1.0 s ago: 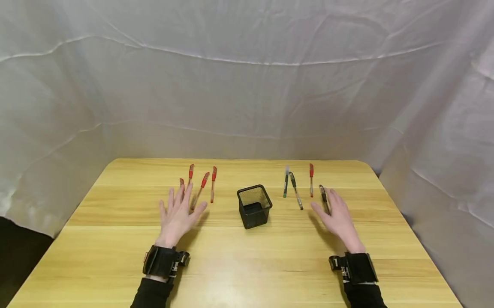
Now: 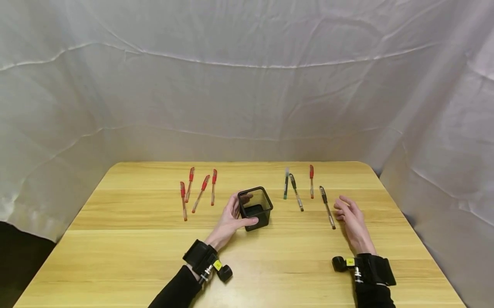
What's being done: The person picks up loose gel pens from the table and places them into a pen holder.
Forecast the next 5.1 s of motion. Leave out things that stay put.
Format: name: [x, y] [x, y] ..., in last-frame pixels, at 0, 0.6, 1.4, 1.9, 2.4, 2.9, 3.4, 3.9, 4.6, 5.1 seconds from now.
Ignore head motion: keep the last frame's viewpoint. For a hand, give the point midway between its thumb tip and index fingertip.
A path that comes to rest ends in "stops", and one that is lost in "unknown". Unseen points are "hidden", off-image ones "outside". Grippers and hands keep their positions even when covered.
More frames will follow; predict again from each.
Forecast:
black mesh pen holder: [255, 208] [257, 221] stops
black gel pen: [327, 207] [327, 207] [326, 208] [326, 207] [326, 205] [326, 199] [322, 186] [302, 180] [267, 187] [261, 196]
left hand: [253, 206] [255, 222] stops
right hand: [341, 198] [332, 198] [327, 205] [327, 205] [329, 204] [330, 195] [327, 183] [307, 180] [273, 188] [268, 193]

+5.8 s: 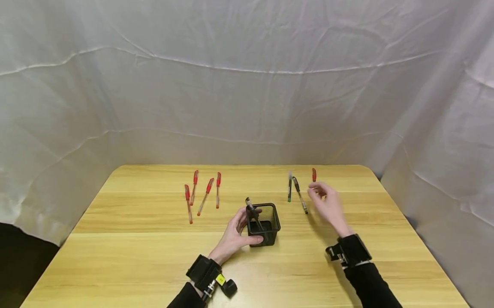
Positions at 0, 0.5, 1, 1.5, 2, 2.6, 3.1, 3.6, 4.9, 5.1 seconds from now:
red gel pen: [314, 178] [314, 178] [314, 178] [314, 182] [314, 181] [314, 183] [315, 185] [318, 185] [307, 177] [299, 177]
right hand: [310, 189] [323, 191] [319, 188] [317, 188] [316, 188] [318, 190] [317, 190] [319, 186] [305, 183] [298, 183]

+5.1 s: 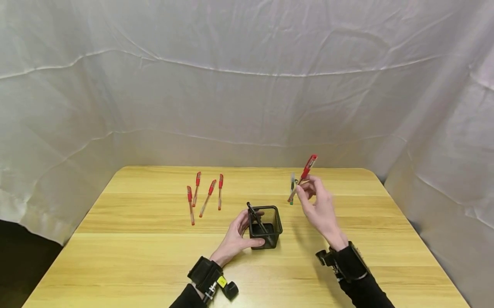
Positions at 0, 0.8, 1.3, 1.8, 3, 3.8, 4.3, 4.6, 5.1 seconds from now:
red gel pen: [302, 179] [277, 190] [272, 196] [260, 219] stops
right hand: [300, 185] [278, 195] [273, 202] [305, 197] [304, 202] [306, 201] stops

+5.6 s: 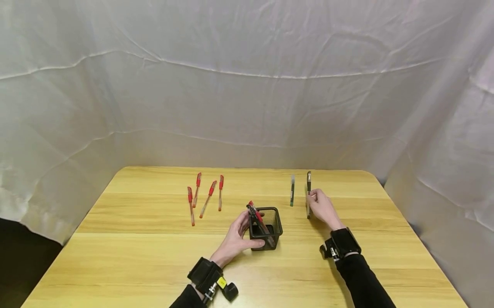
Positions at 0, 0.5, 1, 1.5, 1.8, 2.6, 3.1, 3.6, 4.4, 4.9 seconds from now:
black gel pen: [309, 195] [310, 193] [306, 187] [304, 181] [300, 178] [277, 191] [271, 201] [266, 224] hidden hidden
right hand: [310, 196] [311, 194] [307, 191] [302, 186] [298, 183] [278, 197] [272, 205] [277, 203] [301, 195] [296, 193]

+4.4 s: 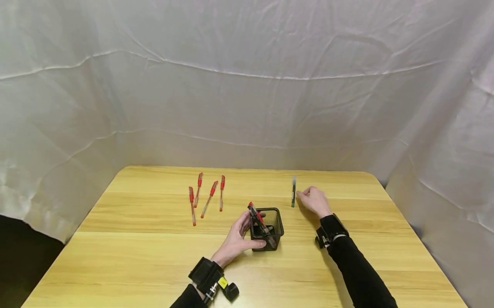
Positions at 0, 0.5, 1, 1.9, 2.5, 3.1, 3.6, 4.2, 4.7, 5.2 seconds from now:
green pen with translucent cap: [293, 192] [293, 192] [294, 186] [297, 184] [301, 188] [301, 188] [302, 186] [303, 183] [304, 181] [298, 184]
right hand: [302, 196] [297, 194] [295, 192] [298, 185] [304, 194] [305, 191] [303, 186] [303, 184] [303, 184] [295, 190]

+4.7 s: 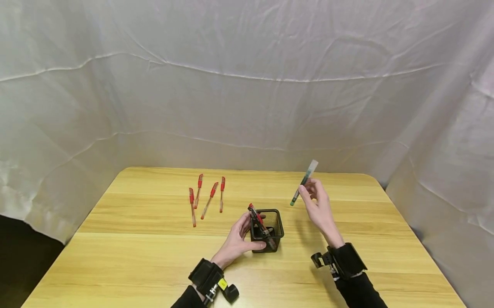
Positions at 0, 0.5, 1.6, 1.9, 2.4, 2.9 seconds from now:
green pen with translucent cap: [304, 182] [298, 186] [269, 219] stops
left hand: [261, 226] [262, 226] [263, 226] [264, 227] [258, 222] [254, 219]
right hand: [303, 186] [295, 191] [281, 214] [289, 220] [279, 224] [276, 223]

